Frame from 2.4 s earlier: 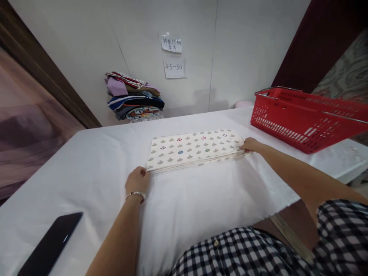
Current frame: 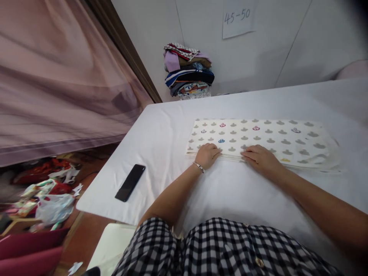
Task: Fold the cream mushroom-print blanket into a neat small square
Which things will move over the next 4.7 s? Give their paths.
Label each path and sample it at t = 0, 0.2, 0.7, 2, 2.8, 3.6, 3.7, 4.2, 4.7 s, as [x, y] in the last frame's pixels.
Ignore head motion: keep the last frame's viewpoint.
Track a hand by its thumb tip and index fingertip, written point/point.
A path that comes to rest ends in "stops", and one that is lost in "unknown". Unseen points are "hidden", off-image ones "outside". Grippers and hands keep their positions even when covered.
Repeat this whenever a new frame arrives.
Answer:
left hand: [220, 153]/[221, 153] [220, 154]/[220, 153] [220, 152]/[219, 153] [228, 146]/[222, 135] [216, 126]/[209, 120] [212, 126]/[206, 120] stops
right hand: [244, 157]/[239, 157] [245, 157]/[239, 157] [246, 157]/[241, 157] [249, 150]/[243, 148] [276, 128]/[281, 121] [290, 125]/[299, 119] [271, 123]/[278, 114] [224, 129]/[225, 121] [220, 134]/[222, 126]

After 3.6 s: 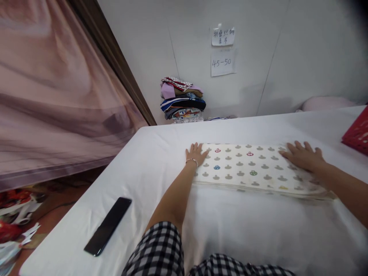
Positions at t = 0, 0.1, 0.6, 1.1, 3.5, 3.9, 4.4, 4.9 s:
cream mushroom-print blanket: [248, 166] [248, 165] [248, 165] [248, 166] [251, 172] [252, 175] [251, 172] [253, 175]
left hand: [207, 151]/[201, 144] [207, 151]/[201, 144] [207, 151]/[200, 143] [207, 150]/[200, 143] [195, 181]/[186, 170] [226, 194]/[226, 187] [230, 194]/[231, 190] [228, 193]/[235, 187]
right hand: [280, 150]/[285, 144] [263, 148]/[267, 139] [219, 154]/[219, 145] [216, 159]/[217, 150] unknown

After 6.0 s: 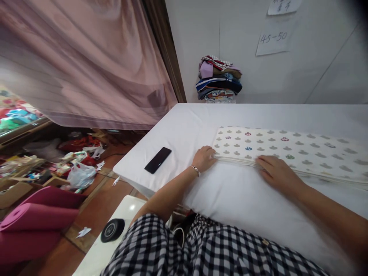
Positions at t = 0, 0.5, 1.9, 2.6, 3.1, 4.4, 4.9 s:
cream mushroom-print blanket: [280, 150] [279, 151] [269, 147] [276, 149] stops
left hand: [216, 160]/[216, 153] [211, 156]/[213, 155] [231, 146]/[225, 137] [247, 134]/[240, 126] [243, 134]/[236, 127] [243, 134]/[236, 127] [236, 137]/[232, 128]
right hand: [261, 170]/[255, 162] [254, 169]/[249, 162] [330, 157]/[341, 152] [278, 135]/[281, 128] [267, 134]/[270, 127] [334, 152]/[338, 147] [347, 162]/[341, 157]

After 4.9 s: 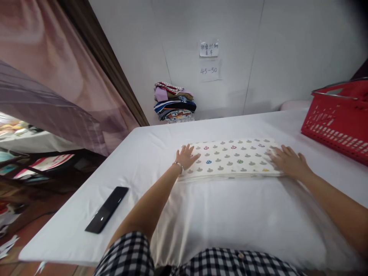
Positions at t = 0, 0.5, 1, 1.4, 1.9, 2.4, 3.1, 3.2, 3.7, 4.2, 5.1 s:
left hand: [198, 155]/[193, 147] [190, 163]/[189, 159] [212, 177]/[213, 173] [211, 176]/[213, 173] [211, 176]/[212, 174] [209, 176]/[211, 173] [251, 176]/[250, 171] [257, 176]/[255, 170] [261, 171]/[256, 170] [263, 168]/[260, 168] [264, 168]/[265, 167]

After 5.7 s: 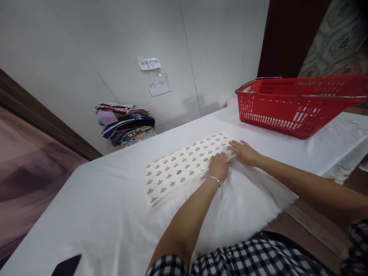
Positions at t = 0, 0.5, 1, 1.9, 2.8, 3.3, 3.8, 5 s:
left hand: [227, 163]/[226, 155] [182, 174]/[175, 168] [167, 184]/[160, 178] [175, 161]/[167, 158] [180, 161]/[173, 156] [173, 176]/[167, 169] [149, 187]/[148, 185] [154, 203]/[153, 211]
right hand: [236, 154]/[226, 148] [221, 156]/[217, 149] [220, 150]/[220, 147] [185, 157]/[185, 150] [214, 142]/[215, 137] [224, 145]/[225, 140] [207, 156]/[204, 151] [179, 203]/[172, 196]

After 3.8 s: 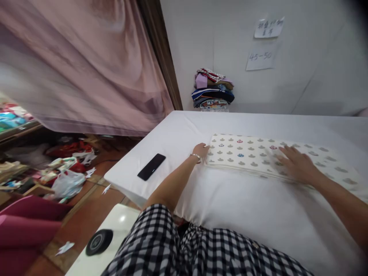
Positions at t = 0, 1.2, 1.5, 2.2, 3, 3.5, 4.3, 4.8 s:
left hand: [209, 146]/[207, 145] [208, 159]/[205, 163] [212, 160]/[205, 164] [213, 164]/[213, 162] stops
right hand: [280, 157]/[277, 151] [225, 173]/[221, 164] [226, 173]/[221, 164] [231, 167]/[228, 165] stops

